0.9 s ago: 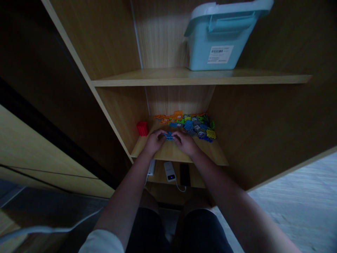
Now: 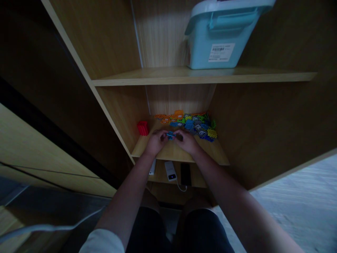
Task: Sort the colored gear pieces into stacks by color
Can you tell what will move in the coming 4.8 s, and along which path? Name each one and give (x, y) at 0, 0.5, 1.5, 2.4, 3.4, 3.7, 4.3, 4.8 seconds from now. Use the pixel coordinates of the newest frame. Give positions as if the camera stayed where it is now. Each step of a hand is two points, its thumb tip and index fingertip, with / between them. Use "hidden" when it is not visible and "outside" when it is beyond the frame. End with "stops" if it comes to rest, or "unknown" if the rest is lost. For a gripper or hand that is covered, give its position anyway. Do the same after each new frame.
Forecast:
blue gear piece: hidden hidden hidden (179, 133) (170, 135) stops
right hand: (173, 138)/(173, 135) (174, 139)/(173, 137) (173, 139)/(172, 136) (179, 137)/(182, 136) (174, 138)/(173, 135) stops

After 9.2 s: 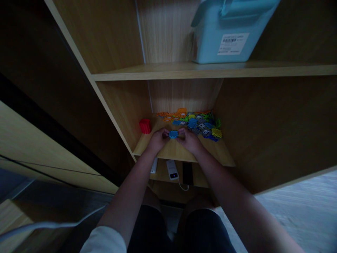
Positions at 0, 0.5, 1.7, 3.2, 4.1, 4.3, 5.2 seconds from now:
blue gear piece: (193, 122) (193, 122) (193, 122) (192, 124) (181, 125) (174, 130) (172, 131)
right hand: (177, 138)/(177, 132) (178, 138)/(177, 134) (178, 139)/(178, 134) (183, 132)/(184, 128) (184, 132)/(177, 127) (180, 135)/(174, 134) (175, 136)/(175, 133)

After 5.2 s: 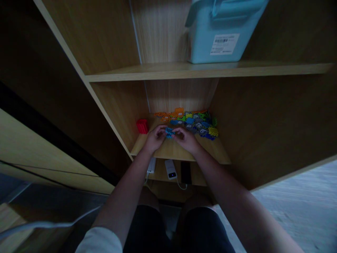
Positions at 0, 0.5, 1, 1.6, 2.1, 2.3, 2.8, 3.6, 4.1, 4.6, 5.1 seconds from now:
blue gear piece: (173, 122) (173, 122) (173, 122) (173, 122) (173, 122) (173, 122) (173, 122) (173, 122) (173, 122) (176, 120) (171, 130)
right hand: (172, 136)/(172, 133) (173, 137)/(174, 130) (173, 136)/(173, 130) (173, 137)/(173, 130) (173, 138)/(173, 130) (173, 138)/(173, 130) (173, 134)/(174, 130) (181, 132)/(176, 129) (177, 131)/(173, 127) (183, 126)/(177, 124) (177, 133)/(173, 131)

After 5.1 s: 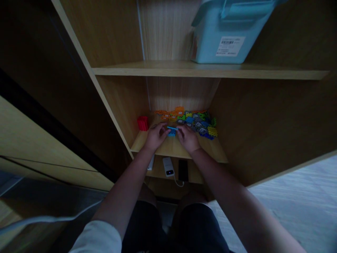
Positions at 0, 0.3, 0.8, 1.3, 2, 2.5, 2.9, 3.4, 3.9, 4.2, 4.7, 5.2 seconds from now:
right hand: (177, 131)/(174, 129) (176, 132)/(173, 130) (175, 134)/(172, 133) (173, 133)/(172, 131) (174, 130)/(173, 130) (174, 131)/(175, 130) (174, 133)/(175, 129) (174, 134)/(175, 129) (174, 134)/(175, 129) (174, 134)/(175, 129) (175, 131)/(176, 128) (194, 126)/(196, 125)

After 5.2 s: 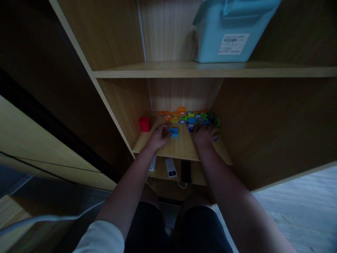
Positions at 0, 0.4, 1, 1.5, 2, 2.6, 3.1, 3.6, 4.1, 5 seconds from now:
blue gear piece: (200, 123) (195, 124) (174, 131) (171, 132) (172, 131) (174, 127) (173, 130) stops
right hand: (197, 127)/(199, 126) (195, 125)/(193, 122) (177, 134)/(176, 133) (175, 135)/(171, 133) (177, 133)/(175, 131) (176, 132)/(178, 130) (176, 133)/(177, 131) (176, 133)/(177, 131) (176, 134)/(177, 132) (183, 126)/(187, 124)

